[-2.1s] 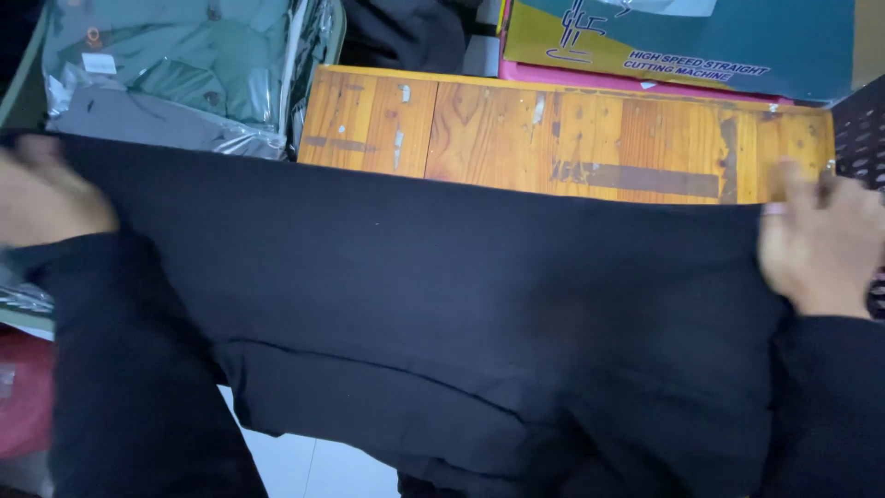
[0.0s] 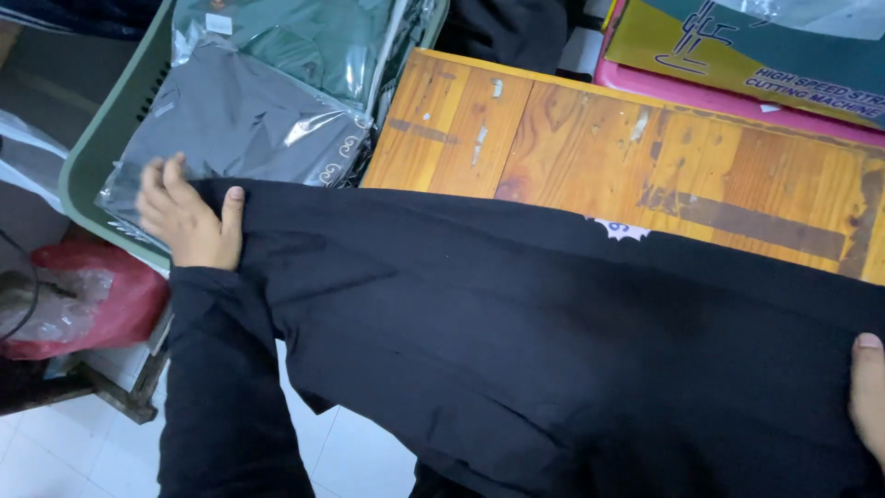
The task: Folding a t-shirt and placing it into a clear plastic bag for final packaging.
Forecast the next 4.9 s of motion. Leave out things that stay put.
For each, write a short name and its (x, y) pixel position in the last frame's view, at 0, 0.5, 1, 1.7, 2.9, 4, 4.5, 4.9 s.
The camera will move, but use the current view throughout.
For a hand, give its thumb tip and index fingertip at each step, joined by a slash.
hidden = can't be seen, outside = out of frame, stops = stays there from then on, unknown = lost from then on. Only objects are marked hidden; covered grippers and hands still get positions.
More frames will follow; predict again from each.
black t-shirt: (532, 339) (553, 338) (519, 350) (440, 324) (458, 302) (486, 314) (505, 312) (507, 322)
left hand: (237, 186)/(181, 158) (215, 273)/(154, 258) (204, 325)/(209, 368) (185, 211)/(119, 189) (196, 120)/(206, 130) (191, 133)/(150, 112) (326, 182)/(298, 131) (300, 155)/(272, 114)

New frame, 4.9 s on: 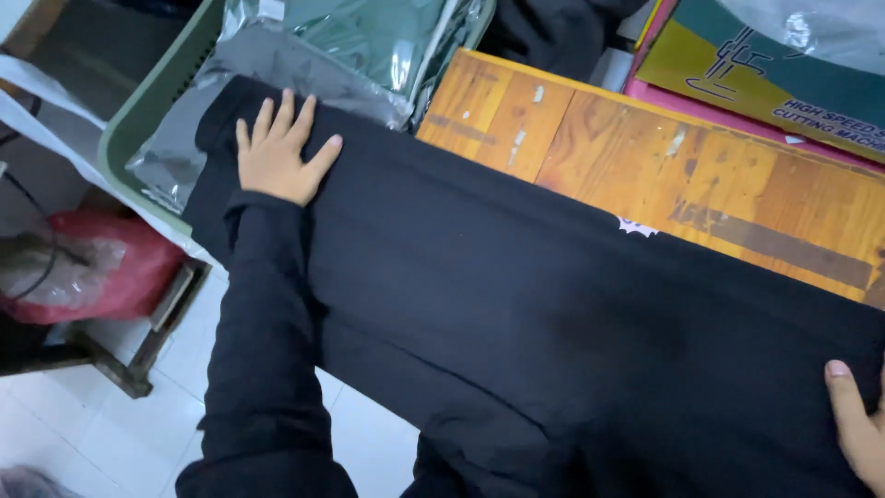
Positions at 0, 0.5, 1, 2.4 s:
black t-shirt: (526, 325) (513, 323) (535, 327) (552, 315)
left hand: (337, 141)/(312, 99) (380, 191)/(369, 157) (615, 493)/outside (521, 416)/(510, 381)

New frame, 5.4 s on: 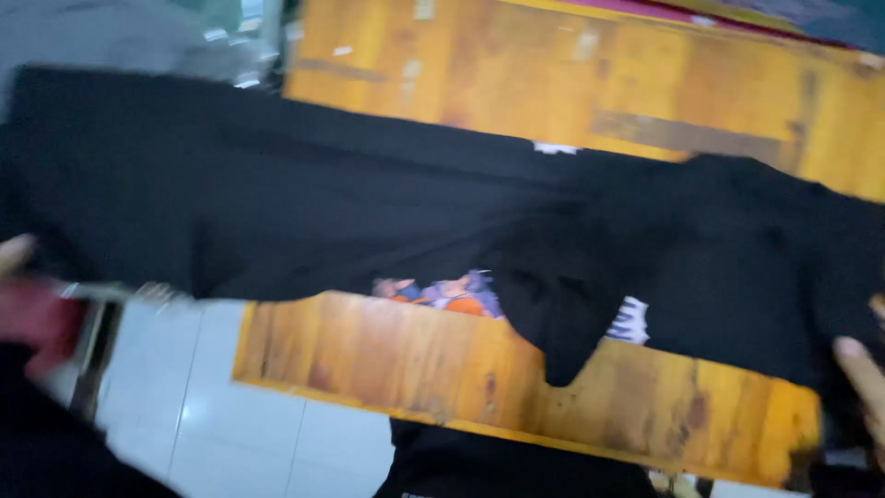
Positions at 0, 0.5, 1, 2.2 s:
black t-shirt: (449, 221) (460, 263) (520, 269) (531, 191)

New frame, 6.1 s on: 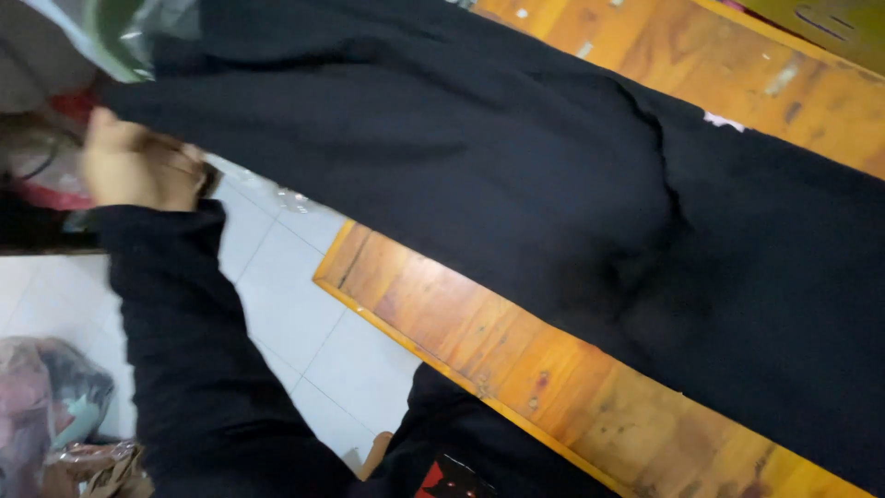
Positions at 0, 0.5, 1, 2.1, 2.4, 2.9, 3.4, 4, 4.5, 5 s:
black t-shirt: (581, 201) (538, 218) (589, 231) (617, 253) (594, 244) (563, 221) (570, 225) (566, 228) (551, 224) (550, 225)
left hand: (157, 125)/(122, 95) (168, 111)/(176, 91) unknown

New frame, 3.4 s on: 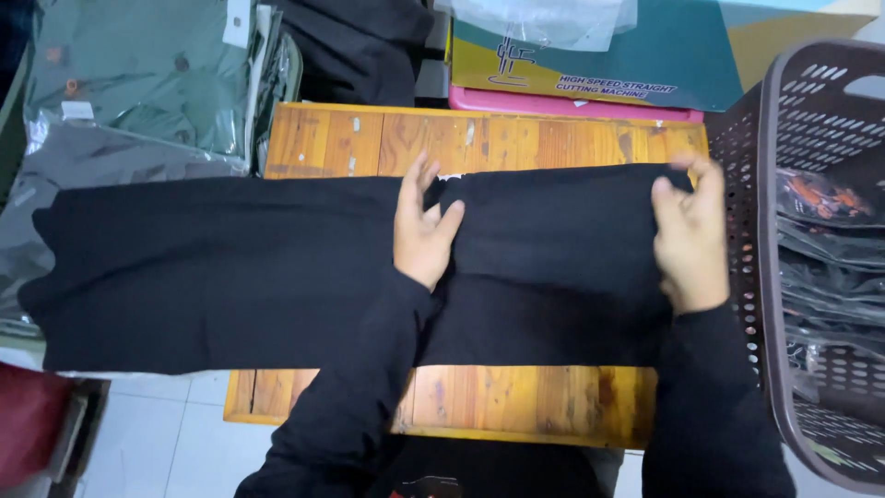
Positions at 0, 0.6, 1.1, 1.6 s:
left hand: (455, 207)/(420, 159) (478, 266)/(450, 194) (435, 262)/(449, 214) (441, 204)/(445, 198)
right hand: (665, 186)/(672, 165) (638, 269)/(667, 210) (616, 281)/(625, 246) (526, 325)/(521, 270)

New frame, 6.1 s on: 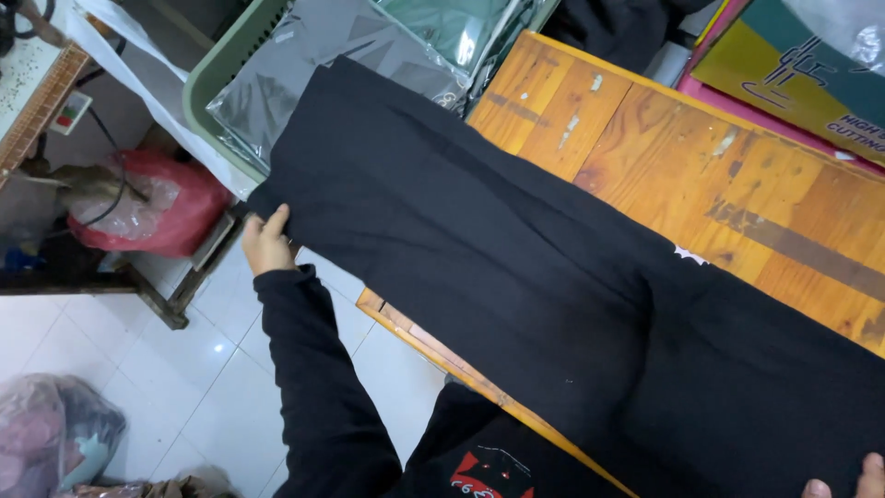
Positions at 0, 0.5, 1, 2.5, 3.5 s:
black t-shirt: (581, 297) (576, 305) (652, 360) (654, 351) (667, 359)
left hand: (291, 202)/(280, 204) (225, 233)/(228, 176) (552, 344)/(583, 287) (554, 396)/(551, 356) (535, 347)/(547, 292)

